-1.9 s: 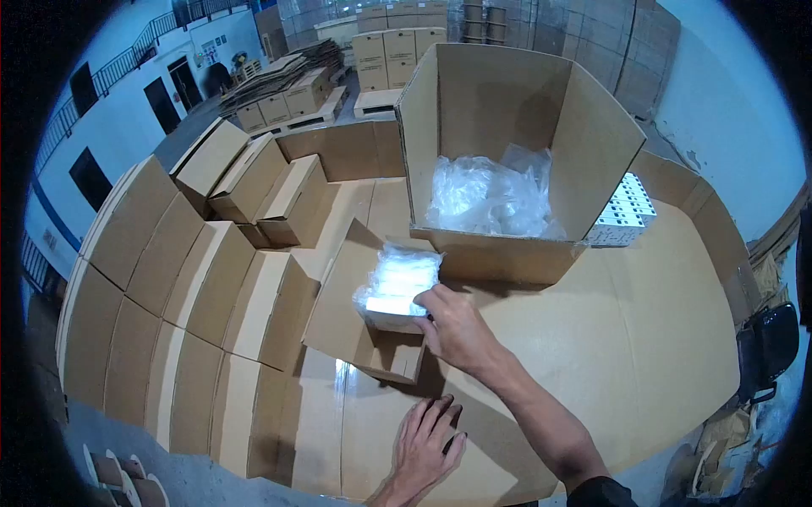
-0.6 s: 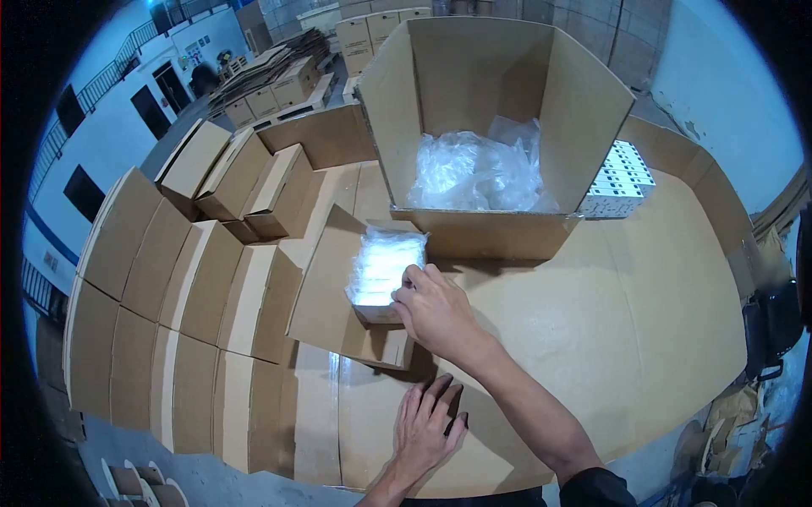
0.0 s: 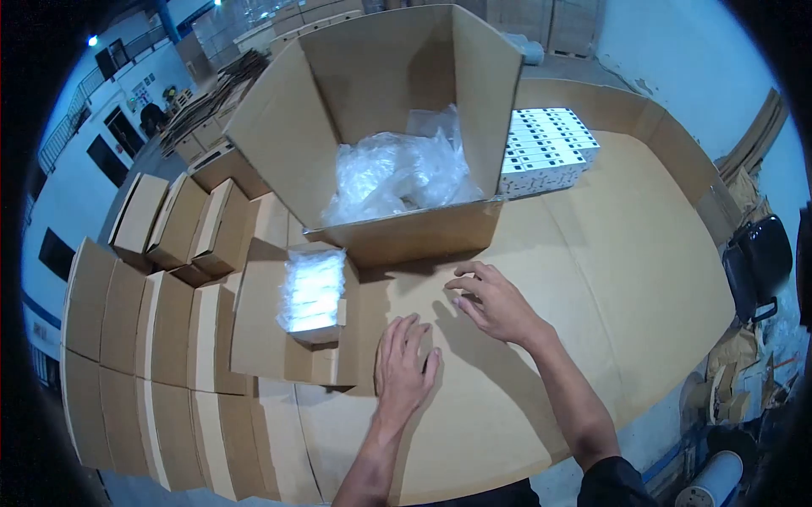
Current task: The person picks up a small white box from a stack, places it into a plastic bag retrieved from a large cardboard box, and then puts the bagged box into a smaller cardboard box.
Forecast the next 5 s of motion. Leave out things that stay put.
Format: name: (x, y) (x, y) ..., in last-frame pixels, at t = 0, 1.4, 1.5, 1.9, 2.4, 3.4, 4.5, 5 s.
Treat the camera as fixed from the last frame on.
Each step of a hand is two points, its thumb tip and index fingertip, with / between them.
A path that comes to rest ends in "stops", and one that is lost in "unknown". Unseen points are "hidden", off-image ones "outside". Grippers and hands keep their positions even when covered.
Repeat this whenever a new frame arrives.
small white box with logo: hidden (588, 155) (588, 155) (589, 156) (594, 161) (589, 209) (446, 284) (428, 289)
left hand: (436, 353)/(427, 329) (423, 304)/(421, 286) (425, 303)/(422, 286) (426, 300)/(420, 286) (432, 298)/(426, 284) (432, 307)/(425, 287) (408, 303)/(403, 289) (395, 294)/(399, 286)
right hand: (459, 300)/(454, 286) (600, 170)/(593, 147) (599, 171)/(594, 147) (599, 167)/(595, 148) (599, 165)/(595, 151) (598, 220)/(600, 204) (466, 292)/(458, 272) (443, 305)/(442, 287)

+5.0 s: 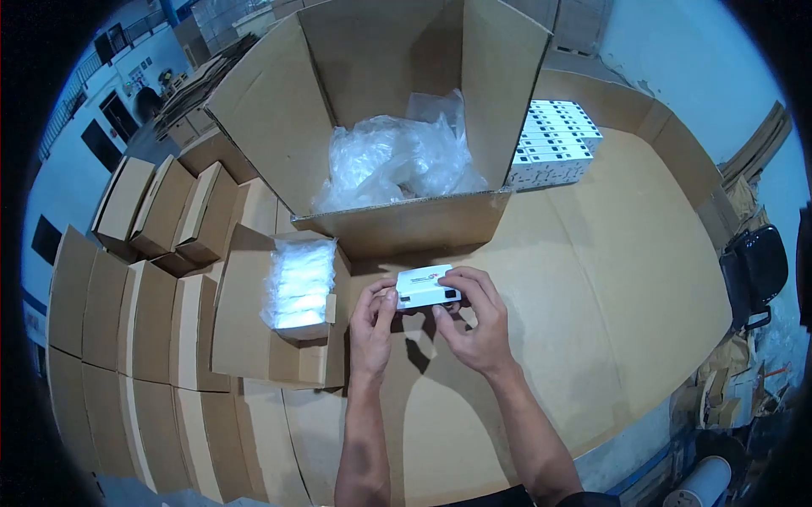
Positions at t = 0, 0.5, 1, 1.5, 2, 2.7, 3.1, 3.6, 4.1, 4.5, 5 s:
clear plastic bag: hidden hidden hidden hidden hidden hidden (443, 187) (438, 158) (436, 170) (440, 175) (426, 107)
left hand: (390, 290)/(394, 281) (406, 301)/(389, 279) (408, 306)/(396, 284) (406, 310)/(396, 287) (410, 311)/(395, 287) (451, 160)/(451, 145) (432, 193)/(442, 178) (455, 130)/(429, 137) (455, 158)/(443, 154) (446, 179)/(430, 170) (431, 99)/(419, 96)
right hand: (443, 304)/(442, 284) (450, 302)/(457, 273) (451, 303)/(461, 267) (452, 305)/(457, 272) (459, 309)/(456, 273) (482, 291)/(479, 271) stops

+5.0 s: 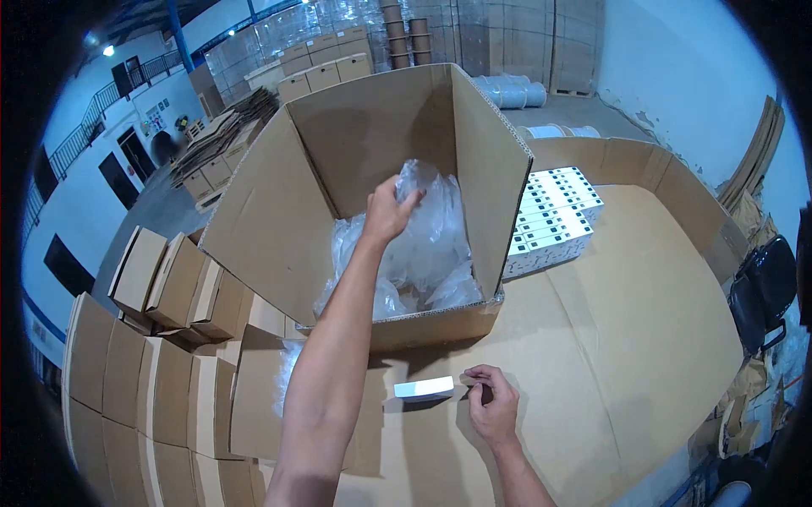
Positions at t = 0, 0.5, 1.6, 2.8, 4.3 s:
clear plastic bag: (421, 203) (398, 182) (418, 429) (451, 448) (421, 430)
left hand: (426, 195)/(414, 190) (408, 181)/(391, 182) (383, 416)/(394, 423) (425, 428)/(421, 419) (388, 418)/(402, 418)
right hand: (477, 385)/(474, 372) (483, 386)/(479, 376) (442, 441)/(452, 436) (475, 416)/(480, 424) (443, 456)/(447, 452)

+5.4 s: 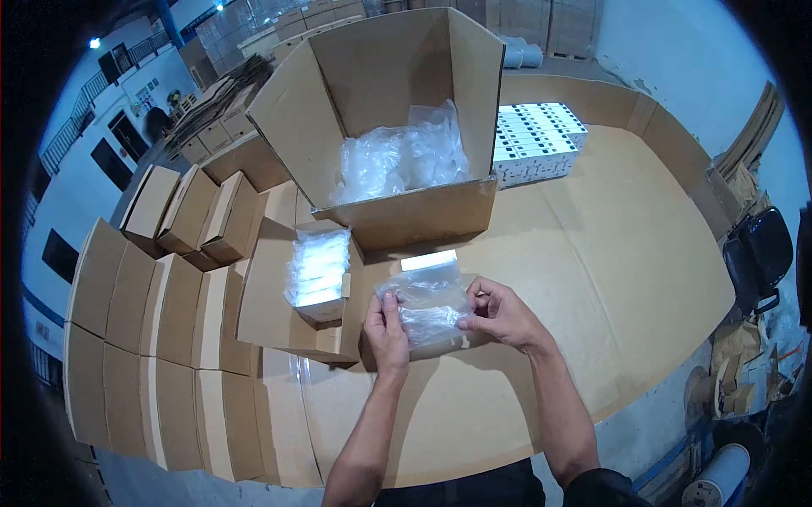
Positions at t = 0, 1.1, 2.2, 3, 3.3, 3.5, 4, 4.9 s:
clear plastic bag: (429, 309) (443, 323) (437, 320) (432, 325) (435, 320) (424, 313) (440, 319) (443, 320)
left hand: (385, 294)/(399, 295) (403, 299)/(402, 292) (414, 299)/(422, 302) (388, 298)/(396, 300) (387, 296)/(394, 294) (379, 298)/(386, 297) (393, 293)/(395, 293) (427, 301)/(408, 291)
right hand: (458, 318)/(471, 311) (482, 279)/(476, 286) (472, 284)/(470, 295) (463, 288)/(463, 302) (463, 284)/(461, 300) (449, 299)/(452, 309) (460, 287)/(457, 295) (478, 277)/(468, 285)

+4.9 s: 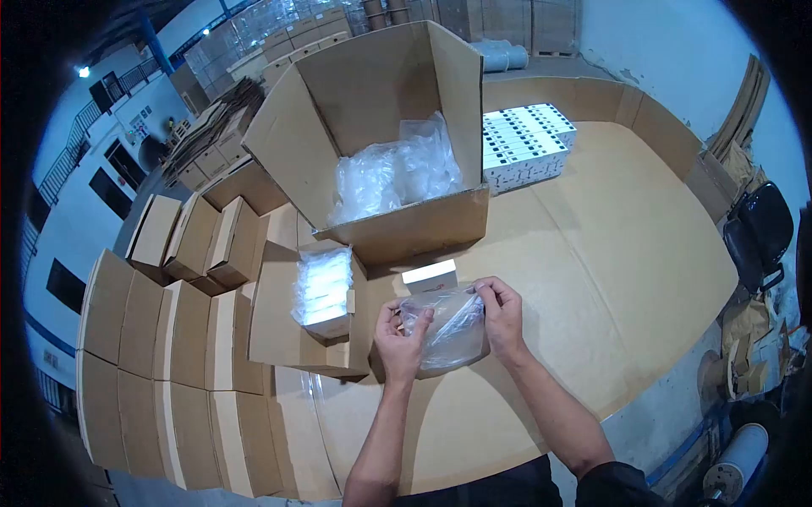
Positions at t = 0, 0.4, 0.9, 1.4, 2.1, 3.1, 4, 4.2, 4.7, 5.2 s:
clear plastic bag: (447, 328) (445, 327) (442, 328) (442, 331) (444, 332) (444, 337) (445, 338) (444, 338) (446, 341) (430, 335)
left hand: (429, 311)/(411, 302) (425, 310)/(408, 304) (430, 311)/(414, 304) (437, 319)/(414, 305) (436, 319)/(413, 307) (440, 320)/(419, 308) (442, 320)/(418, 303) (441, 319)/(416, 302) (443, 326)/(419, 305) (446, 332)/(425, 313)
right hand: (477, 283)/(468, 292) (496, 271)/(486, 283) (463, 296)/(465, 308) (461, 304)/(464, 291) (461, 306)/(461, 298) (466, 316)/(465, 310) (461, 312)/(461, 305) (458, 317)/(456, 308) (449, 322)/(443, 308) (443, 316)/(441, 308)

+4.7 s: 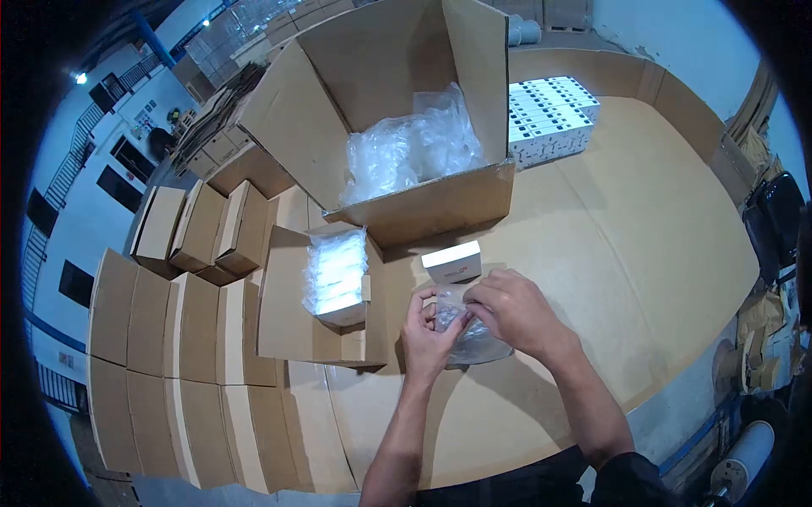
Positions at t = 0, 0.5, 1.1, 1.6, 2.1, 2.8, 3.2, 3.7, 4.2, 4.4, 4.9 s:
small white box with logo: (452, 262) (452, 262) (452, 262) (452, 262) (451, 263) (471, 217) (463, 231) (460, 252) (465, 262) (462, 270) (457, 282)
clear plastic bag: (469, 331) (453, 324) (447, 320) (459, 306) (458, 309) (457, 302) (457, 306) (458, 308) (459, 310) (459, 312) (461, 317)
left hand: (466, 314)/(440, 291) (469, 320)/(447, 298) (471, 327)/(454, 313) (469, 323)/(452, 304) (472, 320)/(453, 302) (469, 319)/(452, 302) (469, 319)/(453, 300) (469, 320)/(452, 300) (470, 318)/(453, 299) (470, 320)/(454, 300) (451, 304)/(447, 297)
right hand: (473, 310)/(467, 296) (467, 304)/(465, 295) (448, 307)/(451, 303) (476, 234)/(467, 224) (473, 273)/(461, 249) (502, 230)/(509, 214) (498, 236)/(503, 225) (492, 245)/(499, 234) (492, 248)/(498, 234) (486, 253)/(492, 239) (475, 260)/(474, 252)

